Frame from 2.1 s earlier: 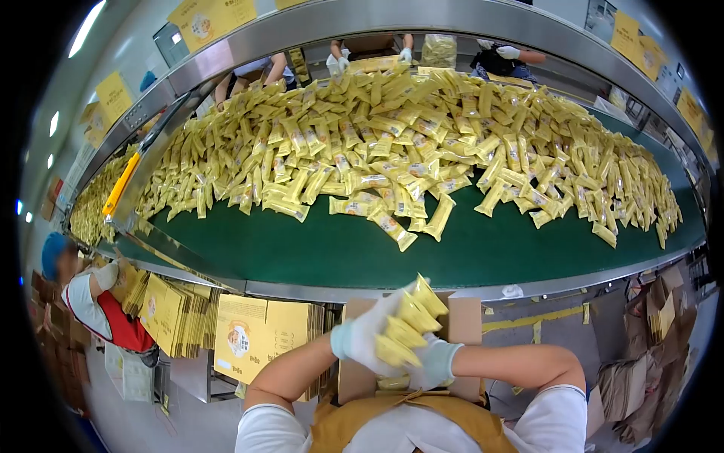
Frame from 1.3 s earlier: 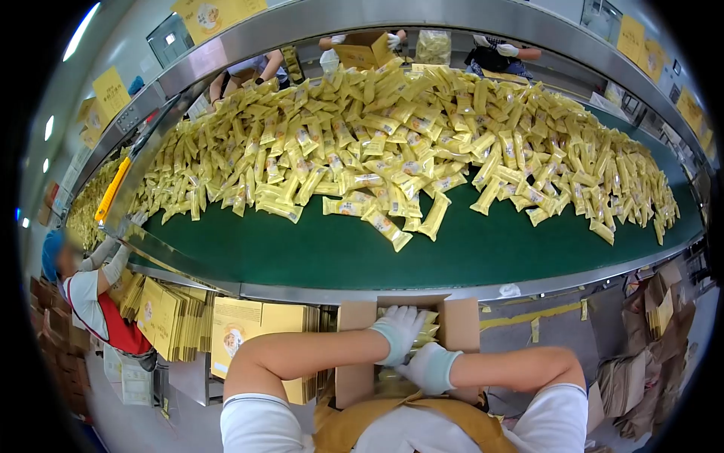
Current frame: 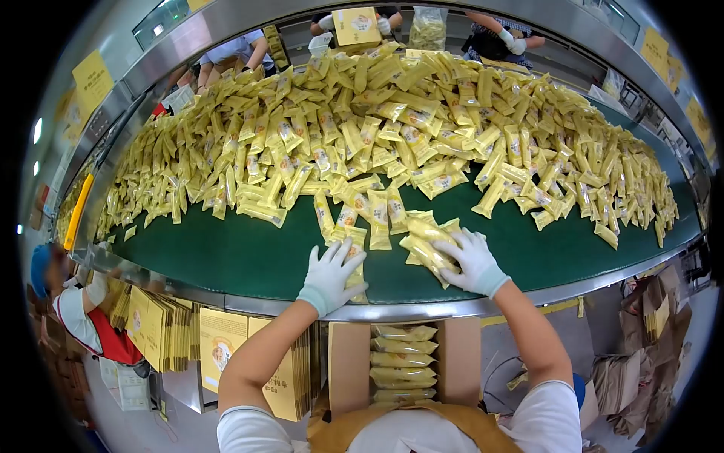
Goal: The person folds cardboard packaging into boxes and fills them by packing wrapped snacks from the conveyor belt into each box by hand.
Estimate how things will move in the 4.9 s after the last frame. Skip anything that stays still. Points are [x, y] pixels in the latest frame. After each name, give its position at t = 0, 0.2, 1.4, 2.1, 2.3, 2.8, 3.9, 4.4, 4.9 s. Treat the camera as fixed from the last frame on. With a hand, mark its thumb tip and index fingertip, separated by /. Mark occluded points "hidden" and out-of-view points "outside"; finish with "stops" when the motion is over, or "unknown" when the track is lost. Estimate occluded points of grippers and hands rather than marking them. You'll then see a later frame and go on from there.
bunch of yellow wrapped snacks: [351, 266] [349, 295] [436, 280] [358, 271] [366, 276] [375, 225] [363, 264] [316, 309] [301, 337]
bunch of yellow wrapped snacks: [436, 246] [474, 251] [478, 225] [471, 271] [471, 277] [426, 217] [485, 256] [401, 370] [442, 353]
left hand: [363, 289]/[364, 256] [336, 321]/[354, 285] [423, 290]/[431, 269] [367, 293]/[373, 259] [366, 303]/[366, 248] [380, 222]/[376, 210] [373, 293]/[351, 230] [327, 339]/[323, 247] [285, 384]/[303, 258]
right hand: [443, 272]/[436, 245] [466, 287]/[457, 267] [481, 248]/[488, 230] [465, 300]/[477, 256] [473, 302]/[488, 254] [411, 227]/[439, 223] [475, 289]/[499, 226] [418, 393]/[400, 323] [458, 394]/[421, 342]

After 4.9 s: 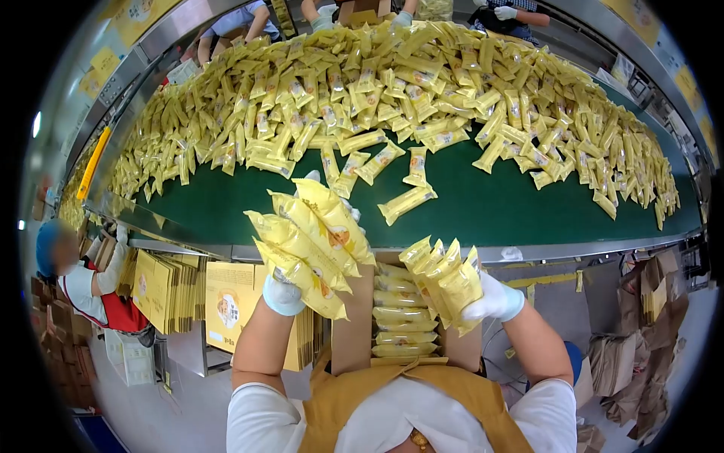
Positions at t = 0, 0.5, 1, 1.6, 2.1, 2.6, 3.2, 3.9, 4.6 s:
yellow cardboard box: [405, 317] [405, 317] [405, 317] [405, 317] [405, 317] [405, 317] [419, 314] [418, 325] [446, 233]
bunch of yellow wrapped snacks: [311, 243] [344, 209] [354, 209] [346, 208] [347, 216] [444, 305] [435, 308] stops
bunch of yellow wrapped snacks: [443, 281] [400, 337] [395, 342] [400, 344] [399, 349] [412, 364] [421, 370] [426, 364] [426, 364]
left hand: [294, 278]/[315, 181] [351, 232]/[328, 173] [360, 231]/[346, 179] [357, 232]/[346, 198] [347, 236]/[341, 202] [433, 331]/[464, 297] [430, 349]/[434, 292] [346, 309]/[343, 282] [413, 287]/[362, 236]
right hand: [460, 322]/[423, 273] [425, 355]/[397, 304] [405, 364]/[391, 310] [412, 372]/[396, 319] [405, 374]/[400, 330] [419, 373]/[423, 340] [436, 352]/[447, 336] [465, 289]/[470, 281] [534, 253]/[527, 257]

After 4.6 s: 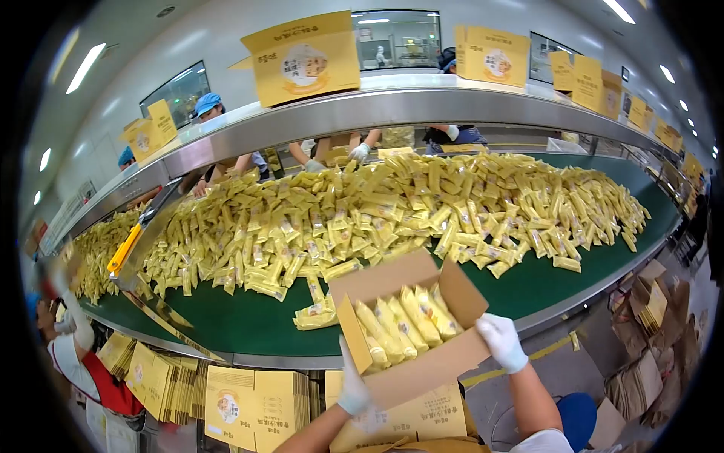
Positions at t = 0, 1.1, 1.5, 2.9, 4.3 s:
yellow cardboard box: [409, 328] [222, 113] [244, 103] [246, 89] [246, 89]
yellow cardboard box: [405, 419] [405, 419] [405, 419] [436, 404] [396, 405]
left hand: [388, 373]/[344, 339] [188, 134]/[184, 131] [217, 134]/[206, 124] [331, 434]/[369, 435] [382, 401]/[379, 369]
right hand: [478, 323]/[477, 329] [246, 113]/[255, 80] [263, 131]/[277, 112] [512, 358]/[504, 342] [425, 436]/[418, 388]

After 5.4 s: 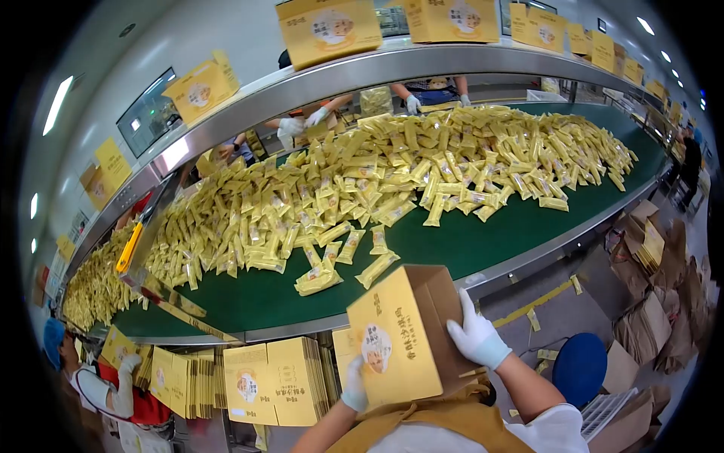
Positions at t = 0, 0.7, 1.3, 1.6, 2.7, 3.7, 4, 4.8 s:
bunch of yellow wrapped snacks: hidden hidden hidden hidden [360, 307] [322, 305] [316, 298] [323, 289]
bunch of yellow wrapped snacks: hidden hidden hidden hidden [416, 258] [404, 290] [415, 260] [412, 248]
left hand: [361, 351]/[382, 342] [364, 349]/[361, 348] [332, 292]/[318, 272] [326, 226]/[310, 216] [348, 317]/[362, 300] [328, 318]/[323, 298] [324, 315]/[320, 300] [319, 305]/[319, 289]
right hand: [450, 324]/[468, 290] [428, 343]/[442, 306] [442, 249]/[439, 236] [467, 186]/[475, 182] [413, 269]/[415, 239] [415, 291]/[404, 281] [422, 273]/[424, 258] [427, 254]/[419, 241]

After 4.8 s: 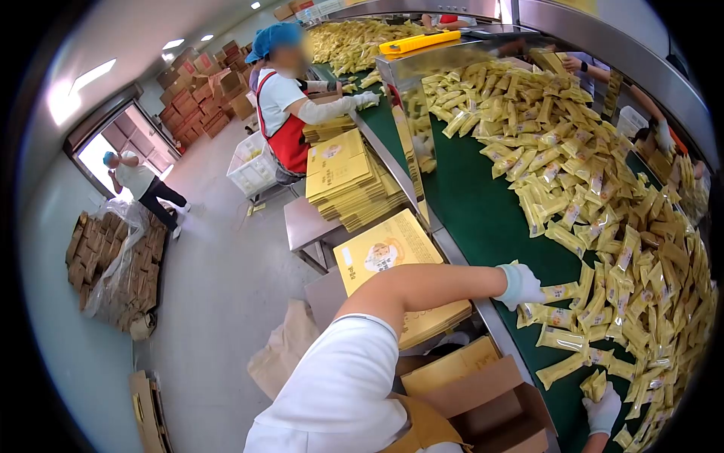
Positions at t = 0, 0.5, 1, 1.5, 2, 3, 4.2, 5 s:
bunch of yellow wrapped snacks: [534, 306] [514, 276] [508, 286] [537, 313] [555, 350] [548, 323] [548, 331] [539, 302]
bunch of yellow wrapped snacks: [594, 386] [591, 398] [582, 397] [556, 383] [593, 416] [590, 424] [571, 394] [561, 440]
left hand: [514, 310]/[532, 300] [514, 301]/[539, 280] [496, 307]/[530, 269] [550, 336]/[566, 314] [540, 387]/[568, 349] [532, 361]/[562, 322] [537, 362]/[573, 317] [540, 338]/[564, 277]
right hand: [588, 405]/[601, 392] [571, 414]/[606, 399] [565, 413]/[598, 393] [550, 400]/[571, 375] [582, 430]/[600, 424] [571, 430]/[606, 429] [551, 414]/[580, 400] outside/[604, 422]

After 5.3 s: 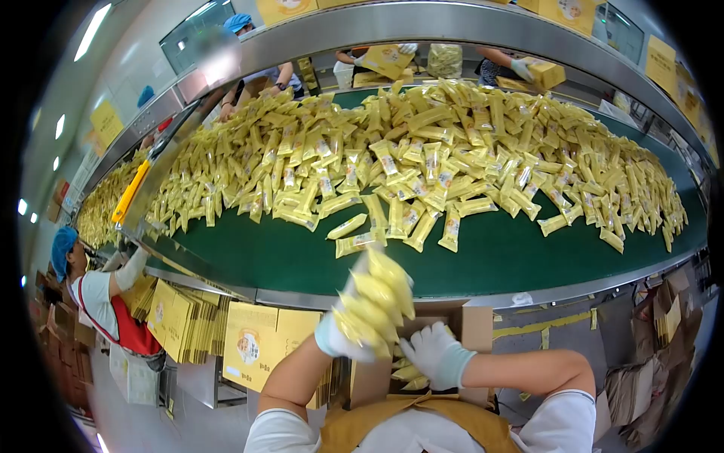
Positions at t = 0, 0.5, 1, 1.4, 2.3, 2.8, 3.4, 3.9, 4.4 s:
bunch of yellow wrapped snacks: [373, 304] [434, 337] [420, 330] [425, 334] stops
bunch of yellow wrapped snacks: [409, 371] [406, 380] [403, 386] [422, 370] stops
bunch of yellow wrapped snacks: hidden hidden hidden hidden [403, 244] [381, 248] [399, 254] [431, 267] [410, 262]
bunch of yellow wrapped snacks: hidden hidden hidden hidden [484, 226] [505, 275] [451, 278] [503, 230] [496, 234]
left hand: [370, 261]/[400, 279] [438, 343]/[454, 316] [436, 348]/[447, 321] [410, 323]/[427, 322] [409, 265]/[414, 233] [379, 260]/[374, 231] [404, 267]/[393, 249] [419, 284]/[420, 262] [395, 266]/[401, 252]
right hand: [433, 378]/[408, 341] [417, 387]/[410, 369] [419, 384]/[415, 376] [464, 323]/[449, 315] [460, 239]/[470, 228] [504, 293]/[502, 257] [456, 269]/[446, 265] [500, 239]/[514, 231] [503, 244]/[503, 232]

